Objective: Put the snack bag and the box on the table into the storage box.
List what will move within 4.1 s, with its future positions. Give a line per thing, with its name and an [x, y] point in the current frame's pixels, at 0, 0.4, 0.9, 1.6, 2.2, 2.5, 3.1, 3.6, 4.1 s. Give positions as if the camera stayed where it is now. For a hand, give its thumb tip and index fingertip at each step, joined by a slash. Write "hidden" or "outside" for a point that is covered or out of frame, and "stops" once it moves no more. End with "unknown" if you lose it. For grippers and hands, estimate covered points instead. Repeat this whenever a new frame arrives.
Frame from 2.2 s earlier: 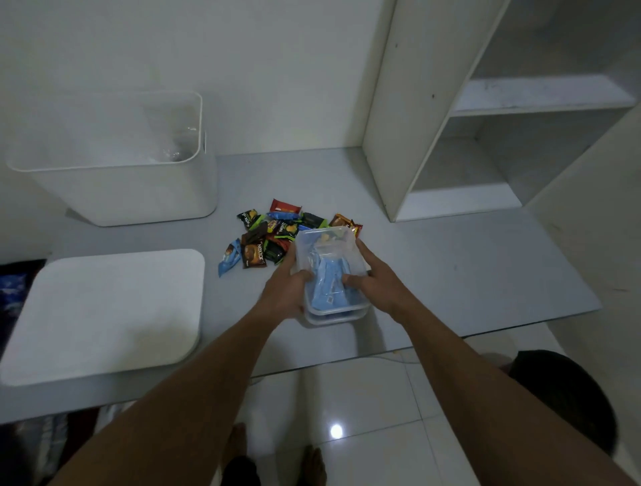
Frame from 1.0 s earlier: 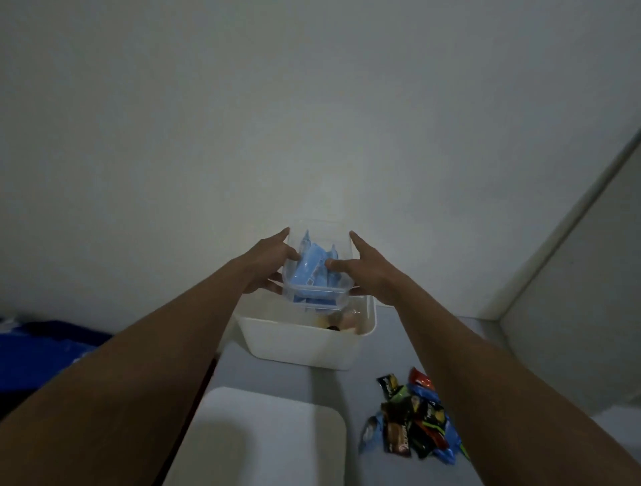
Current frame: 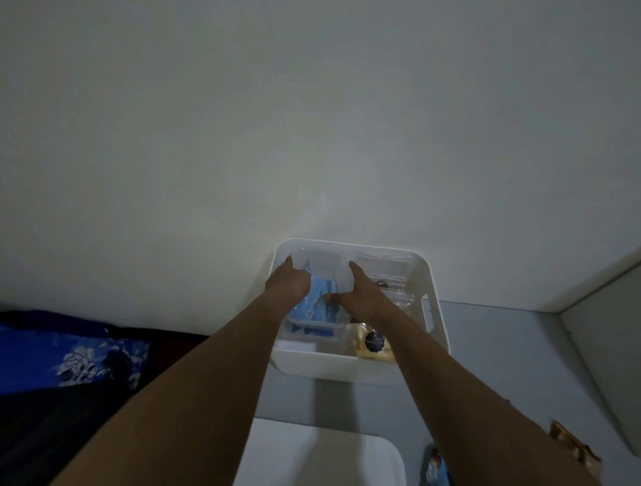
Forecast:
clear plastic box with blue packets: [317, 299] [315, 312] [333, 319] stops
bunch of brown and light blue snack packets: [436, 469] [436, 469] [436, 469] [436, 469] [447, 461] [454, 443] [498, 391] [393, 275] hidden
bunch of red and dark snack packets: [510, 472] [510, 472] [510, 472] [510, 472] [507, 458] [518, 446] [533, 390] [417, 343] hidden
left hand: [301, 275]/[293, 255] [301, 300]/[293, 274] [332, 273]/[315, 265] [488, 448]/[466, 415] [458, 468]/[453, 430] [464, 451]/[460, 424] [496, 402]/[488, 387] [394, 285]/[387, 279] [401, 321]/[384, 314]
right hand: [325, 300]/[336, 272] [324, 320]/[332, 288] [358, 285]/[368, 274] [527, 442]/[525, 425] [506, 455]/[490, 417] [525, 458]/[503, 421] [533, 397]/[516, 364] [413, 350]/[412, 321] [440, 331]/[438, 308]

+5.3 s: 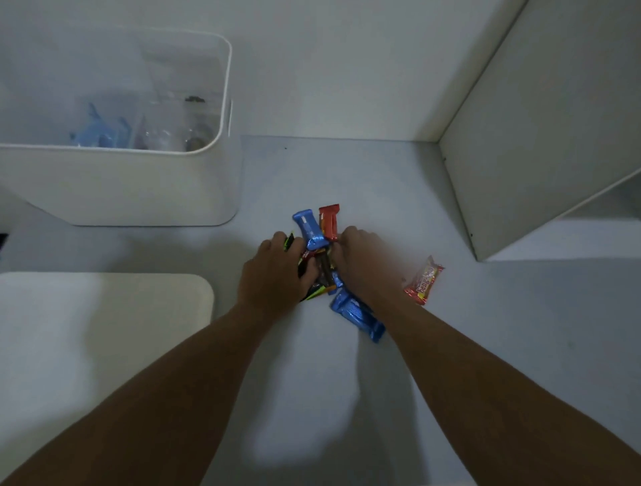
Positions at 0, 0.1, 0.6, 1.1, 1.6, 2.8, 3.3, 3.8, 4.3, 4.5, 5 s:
bunch of black and green snack packets: [302, 269] [303, 266] [274, 180] [63, 48] hidden [153, 144] [153, 144] [153, 144] [153, 144] [153, 144] hidden
black and yellow snack packet: [346, 263] [347, 258] [326, 182] [108, 55] hidden hidden hidden hidden hidden hidden hidden
bunch of blue and dark brown snack packets: [311, 230] [311, 230] [311, 230] [311, 230] [311, 230] [306, 246] [294, 241] [282, 207] outside [38, 14] [176, 129]
bunch of red and blue snack packets: [330, 221] [330, 221] [330, 221] hidden hidden [337, 224] [346, 255] [344, 189] [167, 61] hidden hidden
left hand: [309, 260]/[297, 256] [308, 257]/[297, 258] [273, 160]/[262, 171] outside [78, 4]/[93, 33] [320, 270]/[311, 220] [312, 265]/[298, 252] [285, 198]/[276, 201] outside/[18, 4] outside/[12, 16] [114, 49]/[128, 87]
right hand: [337, 242]/[345, 249] [338, 241]/[347, 251] [337, 158]/[348, 173] [113, 21]/[137, 44] [200, 71]/[224, 99] [328, 248]/[337, 218] [342, 260]/[346, 247] [332, 194]/[344, 167] [140, 53]/[163, 67] [135, 49]/[159, 36] [200, 85]/[218, 97]

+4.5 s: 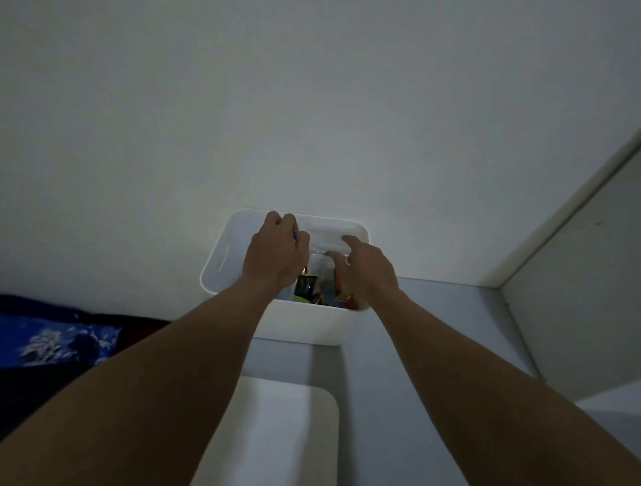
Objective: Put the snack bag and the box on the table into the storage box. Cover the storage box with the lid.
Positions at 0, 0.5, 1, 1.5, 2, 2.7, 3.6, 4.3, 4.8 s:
white storage box lid: [268, 436] [268, 436] [268, 436] [268, 436] [268, 436] [268, 436] [268, 436] [268, 436] outside
bunch of blue and dark brown snack packets: [295, 233] [333, 284] stops
blue snack packet: [451, 435] [451, 435] [451, 435] [448, 416] [452, 433] [372, 286] hidden hidden hidden
bunch of gold-brown and red snack packets: [558, 444] [558, 444] [558, 444] [521, 441] [509, 434] [433, 297] hidden [318, 282] [318, 282]
left hand: [295, 230]/[290, 239] [329, 252]/[320, 263] [407, 330]/[398, 310] [477, 449]/[468, 418] [463, 436]/[441, 435] [375, 283]/[358, 290] [332, 262]/[324, 268] [216, 403]/[201, 375] [178, 466]/[145, 442]
right hand: [338, 251]/[343, 238] [364, 268]/[366, 268] [446, 334]/[452, 315] [497, 430]/[493, 412] [492, 427]/[495, 418] [426, 291]/[430, 285] [362, 282]/[366, 274] [318, 386]/[345, 352] [284, 481]/[333, 451]

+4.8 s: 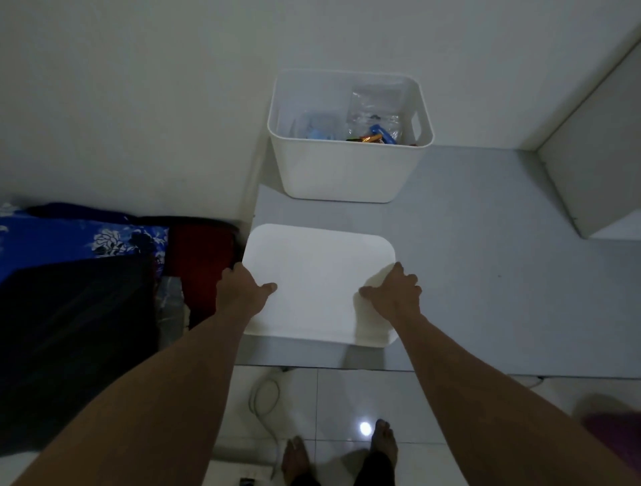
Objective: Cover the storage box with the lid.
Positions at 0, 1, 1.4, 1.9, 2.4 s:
white storage box lid: [319, 285] [341, 131] stops
left hand: [275, 284]/[242, 273] [257, 105]/[254, 113] [289, 92]/[279, 105] [301, 100]/[277, 101] [336, 97]/[315, 78]
right hand: [362, 288]/[397, 271] [442, 117]/[447, 121] [418, 104]/[423, 112] [407, 113]/[427, 109] [392, 104]/[409, 89]

